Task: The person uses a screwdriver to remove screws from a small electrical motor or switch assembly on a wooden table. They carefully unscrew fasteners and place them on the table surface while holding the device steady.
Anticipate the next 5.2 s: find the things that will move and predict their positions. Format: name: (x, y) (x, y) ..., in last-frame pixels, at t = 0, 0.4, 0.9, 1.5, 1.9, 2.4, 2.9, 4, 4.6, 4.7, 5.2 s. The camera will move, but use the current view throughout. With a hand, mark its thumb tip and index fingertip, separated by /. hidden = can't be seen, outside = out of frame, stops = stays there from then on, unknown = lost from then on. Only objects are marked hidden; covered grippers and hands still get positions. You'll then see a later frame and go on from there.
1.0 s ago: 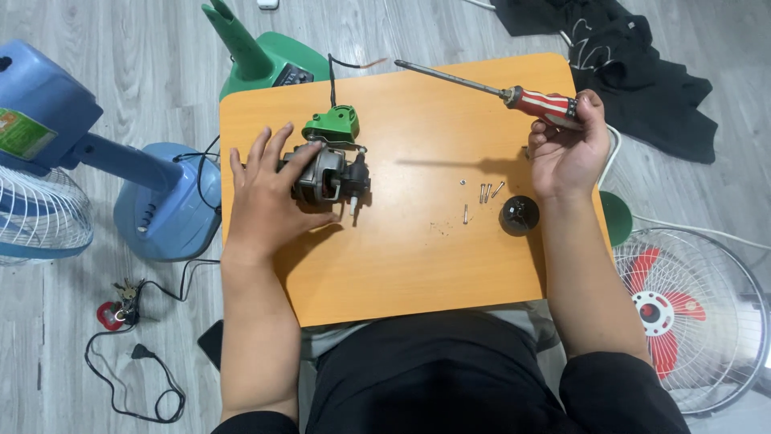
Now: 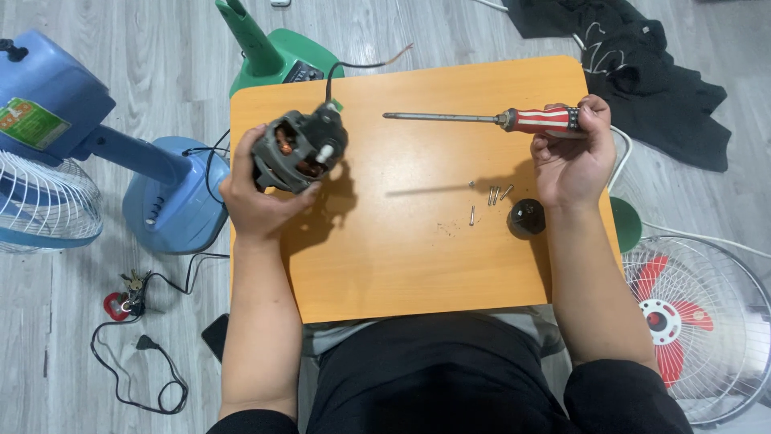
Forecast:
fan motor with green bracket: (298, 149) (261, 146) (298, 154) (331, 164) (348, 168) (347, 174) stops
screwdriver with American flag handle: (501, 119) (484, 132) (485, 147) (492, 143) (508, 153) (492, 135) (476, 138) (474, 143) (479, 155) stops
left hand: (322, 177)/(263, 122) (275, 197)/(223, 131) (304, 200)/(262, 129) (345, 194)/(305, 140) (348, 207)/(332, 156) (355, 212)/(324, 165) (360, 217)/(328, 171) (361, 217)/(329, 171) (361, 217)/(327, 170) (362, 217)/(326, 171) (363, 219)/(332, 162)
right hand: (591, 110)/(590, 107) (576, 115)/(578, 107) (575, 119)/(577, 111) (582, 116)/(589, 107) (595, 124)/(602, 104) (582, 110)/(584, 103) (561, 105)/(563, 104) (555, 110)/(558, 108) (572, 136)/(579, 127) (573, 141)/(581, 132) (570, 149)/(580, 138)

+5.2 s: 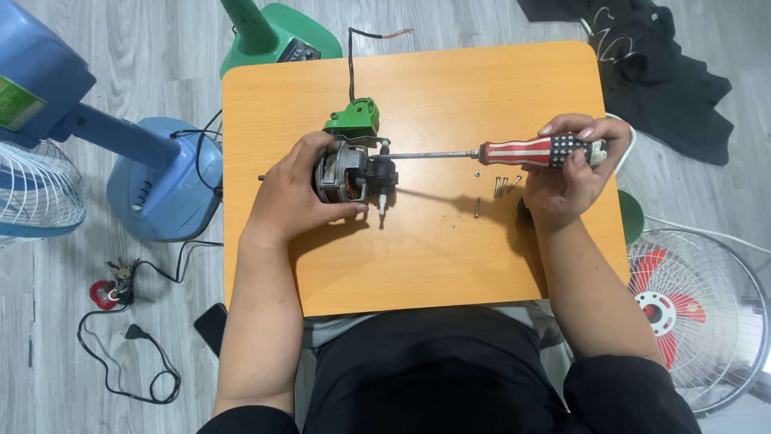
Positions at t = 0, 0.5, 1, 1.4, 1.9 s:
screwdriver with American flag handle: (484, 153) (486, 141) (486, 136) (483, 138) (481, 130)
left hand: (363, 212)/(333, 152) (364, 214)/(353, 142) stops
right hand: (585, 145)/(595, 133) (586, 119)/(590, 112) (587, 112)/(587, 106) (580, 109)/(581, 103) (567, 109)/(563, 92)

